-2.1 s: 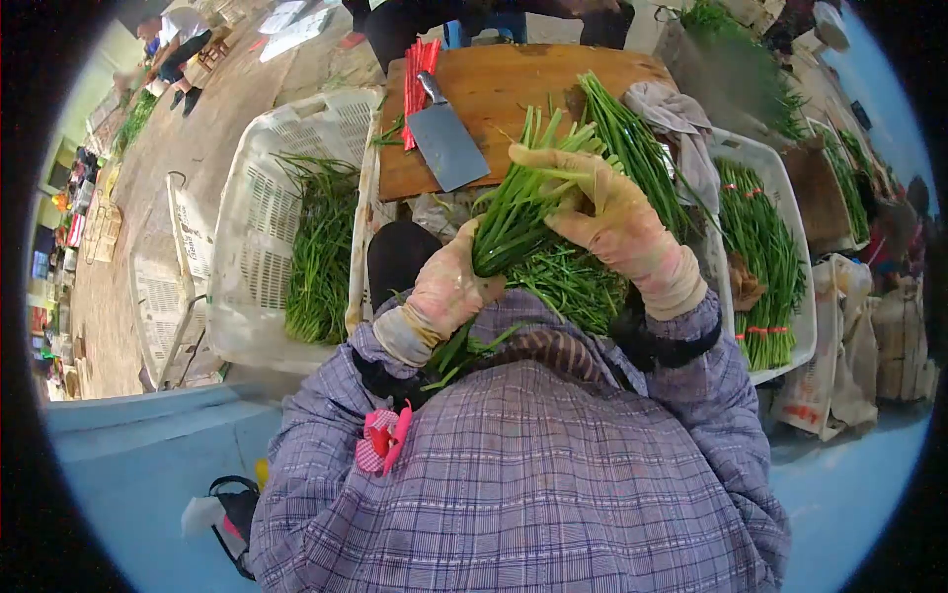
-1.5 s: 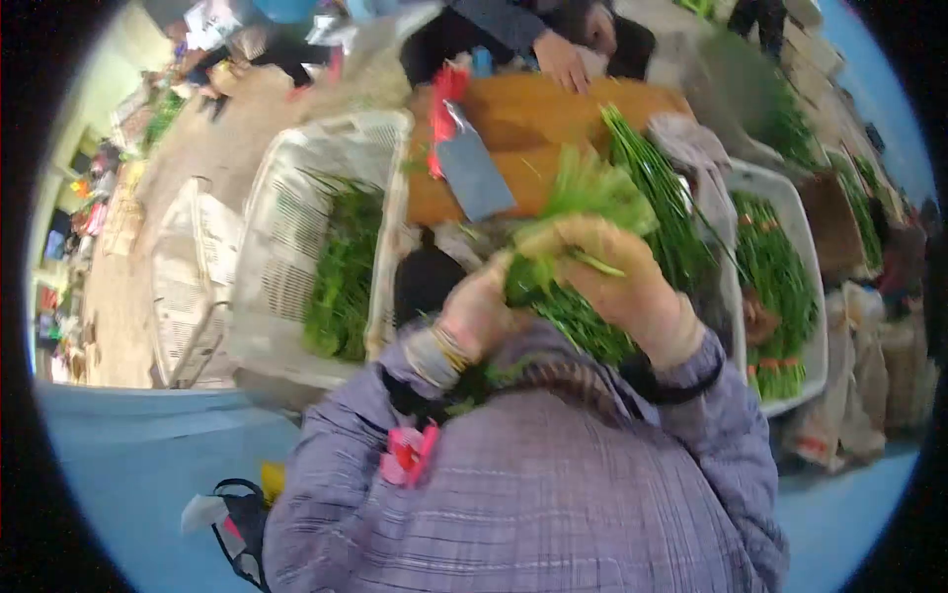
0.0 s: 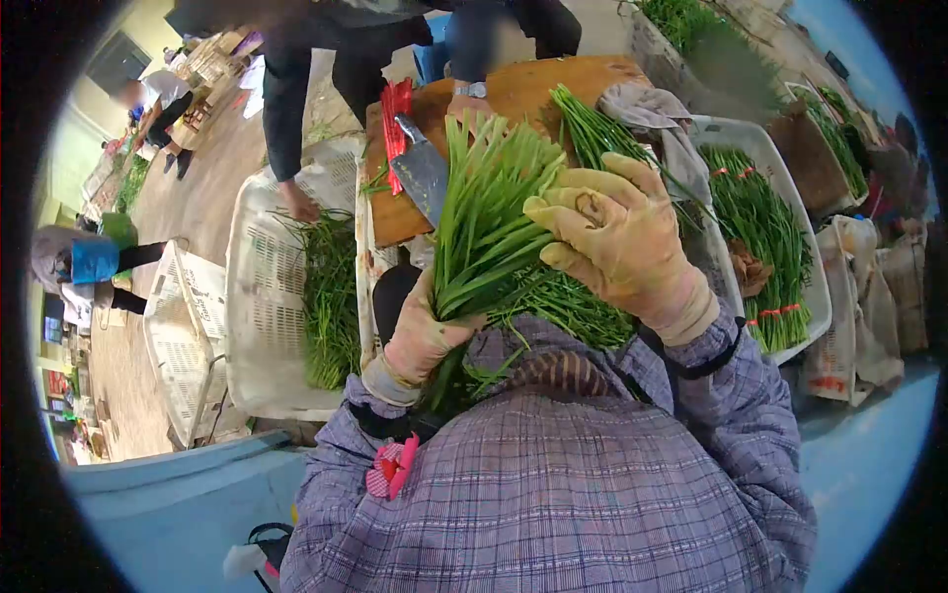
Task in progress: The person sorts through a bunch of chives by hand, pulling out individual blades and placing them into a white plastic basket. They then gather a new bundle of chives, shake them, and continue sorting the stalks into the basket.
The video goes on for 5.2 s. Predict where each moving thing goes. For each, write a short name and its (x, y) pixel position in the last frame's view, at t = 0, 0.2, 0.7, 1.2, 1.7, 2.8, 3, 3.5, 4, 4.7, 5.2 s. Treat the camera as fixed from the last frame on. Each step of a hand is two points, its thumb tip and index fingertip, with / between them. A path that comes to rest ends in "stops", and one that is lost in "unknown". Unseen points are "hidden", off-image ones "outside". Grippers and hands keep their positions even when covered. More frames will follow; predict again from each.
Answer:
bunch of green chives: (477, 237) (485, 240) (506, 247) (504, 249) (467, 239) (488, 245) (451, 241) (458, 259) (484, 281) (475, 273) (489, 283)
left hand: (483, 319)/(467, 253) (491, 316)/(469, 257) (496, 313)/(470, 253) (495, 314)/(472, 257) (464, 305)/(436, 248) (480, 306)/(456, 254) (465, 300)/(441, 245) (454, 336)/(477, 315) (454, 331)/(510, 314) (444, 357)/(486, 347) (463, 364)/(497, 348)
right hand: (546, 252)/(542, 208) (560, 240)/(555, 209) (563, 193)/(574, 174) (584, 182)/(572, 186) (823, 182)/(811, 157) (706, 158)/(691, 147) (812, 193)/(800, 165) (551, 257)/(543, 229) (540, 244)/(516, 214) (568, 257)/(544, 213) (583, 215)/(579, 220)

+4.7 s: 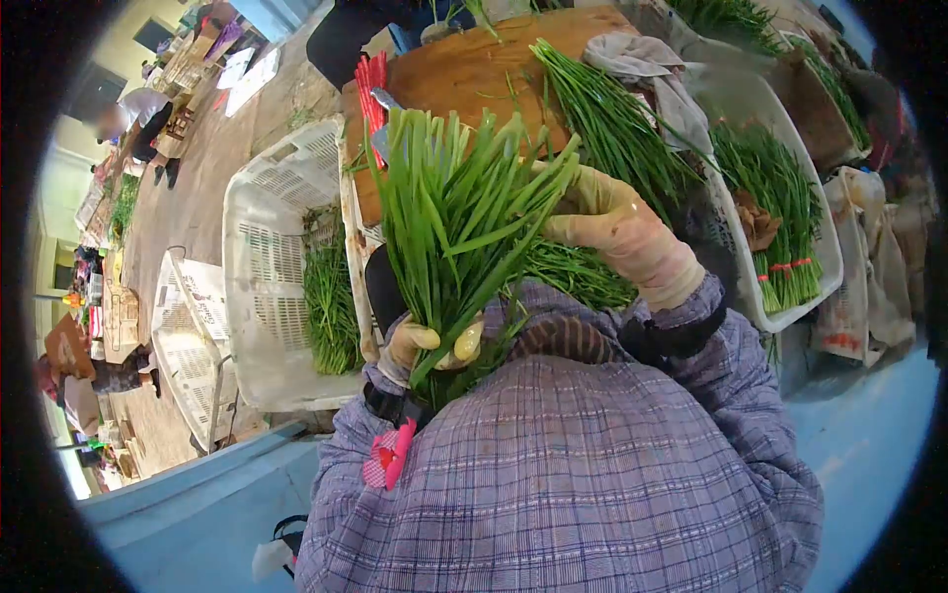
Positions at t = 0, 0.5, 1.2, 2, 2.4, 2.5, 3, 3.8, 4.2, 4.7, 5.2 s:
bunch of green chives: (456, 245) (472, 254) (470, 250) (470, 251) (471, 246) (470, 246) (468, 242) (475, 246) (483, 246) (470, 244) (476, 238)
left hand: (429, 338)/(476, 323) (450, 345)/(489, 322) (457, 347)/(485, 312) (466, 350)/(486, 326) (463, 346)/(488, 311) (467, 345)/(488, 315) (468, 346)/(486, 323) (472, 342)/(485, 328) (473, 347)/(490, 331) (472, 338)/(484, 327) (473, 331)/(492, 310)
right hand: (550, 220)/(522, 173) (565, 171)/(563, 177) (587, 213)/(578, 187) (588, 237)/(577, 221) (581, 241)/(568, 227) (581, 244)/(567, 230) (644, 183)/(628, 189) (579, 243)/(566, 223) (600, 229)/(584, 224) (744, 220)/(732, 201) (591, 209)/(551, 161)

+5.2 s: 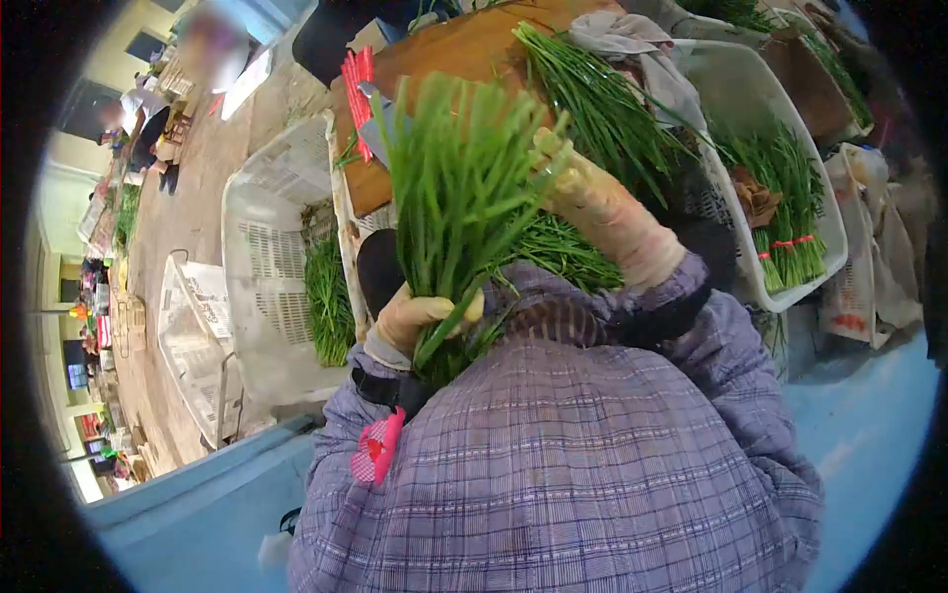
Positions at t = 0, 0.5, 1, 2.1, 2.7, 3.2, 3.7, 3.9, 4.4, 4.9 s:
bunch of green chives: (453, 219) (465, 225) (485, 229) (481, 222) (555, 241) (543, 228) (545, 238) (588, 200) (659, 145) (632, 164)
left hand: (451, 312)/(473, 292) (451, 304)/(487, 280) (462, 311)/(489, 294) (453, 331)/(498, 300) (529, 330)/(541, 269) (558, 301)/(539, 172) (566, 295)/(554, 220) (538, 292)/(527, 224) (464, 258)/(466, 240) (478, 224)/(462, 195)
right hand: (560, 181)/(524, 137) (619, 159)/(546, 134) (552, 188)/(529, 182) (662, 177)/(566, 127) (631, 208)/(592, 130) (543, 267)/(569, 118) (502, 220)/(508, 149) (651, 95)/(626, 85) (808, 116)/(802, 100) (797, 136)/(786, 117)

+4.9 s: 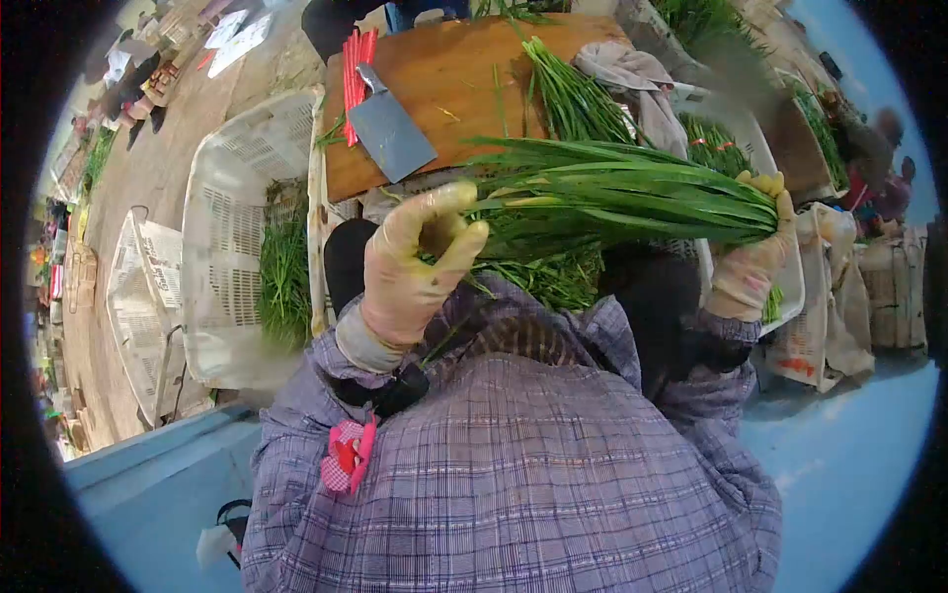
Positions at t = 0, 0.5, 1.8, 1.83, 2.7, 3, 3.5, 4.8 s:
bunch of green chives: (622, 196) (626, 157) (453, 193) (452, 193) (477, 193) (489, 195) (495, 203) (485, 200)
single yellowed chive blade: hidden hidden (428, 132) (426, 132) (484, 170) (521, 186) (551, 204) (648, 257)
left hand: (480, 231)/(470, 199) (612, 282)/(629, 235) (449, 324)/(472, 269) (450, 324)/(472, 269) (477, 316)/(476, 293) (477, 315)/(480, 287) (480, 313)/(486, 289) (473, 307)/(484, 273)
right hand: (783, 197)/(776, 178) (752, 158)/(735, 139) (610, 241)/(593, 199) (611, 237)/(595, 198) (511, 240)/(501, 202) (523, 193)/(520, 193) (551, 204)/(549, 206) (647, 228)/(641, 234)

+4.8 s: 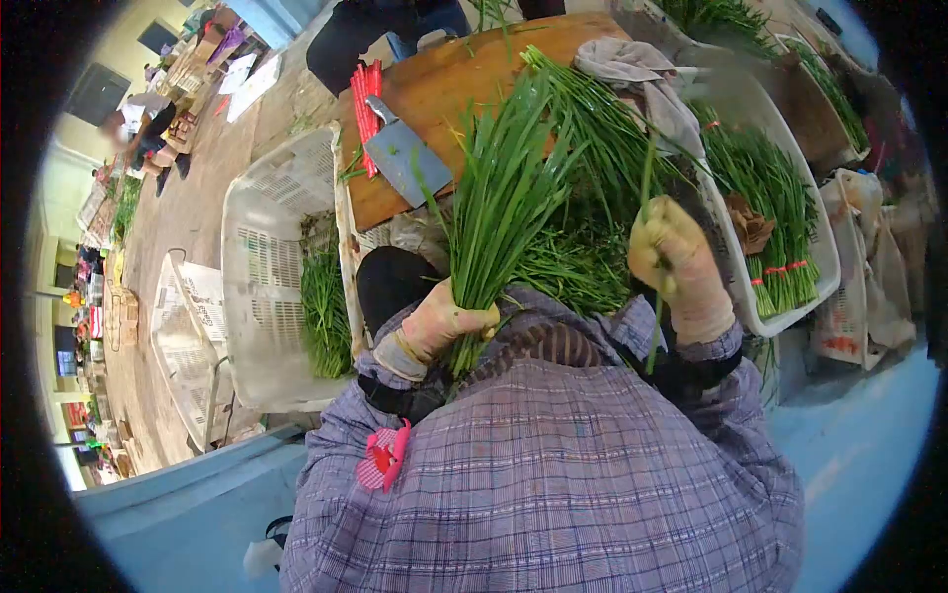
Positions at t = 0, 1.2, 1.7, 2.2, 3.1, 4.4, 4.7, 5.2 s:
bunch of green chives: (496, 215) (510, 221) (500, 224) (508, 222) (447, 285) (419, 271) (417, 271) (405, 282)
left hand: (495, 319)/(505, 285) (499, 323)/(505, 278) (502, 321)/(509, 293) (505, 319)/(506, 296) (349, 313)/(360, 278) (369, 344)/(346, 305) (367, 342)/(344, 306) (354, 332)/(339, 299)
right hand: (650, 223)/(647, 229) (561, 193)/(554, 199) (567, 195)/(562, 192) (589, 176)/(568, 196) (638, 246)/(614, 228) (528, 264)/(528, 246) (580, 248)/(578, 233) (457, 326)/(418, 280)

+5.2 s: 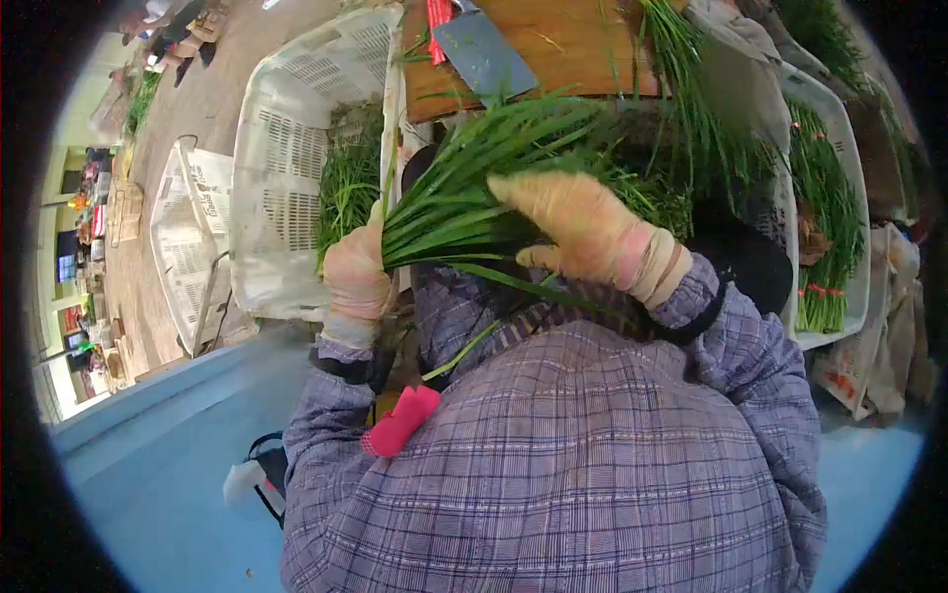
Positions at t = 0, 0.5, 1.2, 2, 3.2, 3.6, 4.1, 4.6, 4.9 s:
bunch of green chives: (467, 190) (481, 193) (492, 228) (447, 141) (693, 189) (693, 166) (685, 43) (671, 42) (657, 38)
left hand: (390, 240)/(381, 198) (386, 237)/(382, 206) (377, 238)/(382, 197) (467, 242)/(489, 189) (567, 268)/(603, 229) (534, 31)/(633, 105) (562, 54)/(590, 68) (550, 49)/(578, 60) (548, 50)/(573, 58)
right hand: (534, 258)/(500, 191) (539, 304)/(505, 255) (585, 133)/(593, 144) (786, 137)/(766, 122) (571, 251)/(507, 210) (638, 162)/(626, 65) (635, 24)/outside (631, 32)/outside (623, 26)/outside

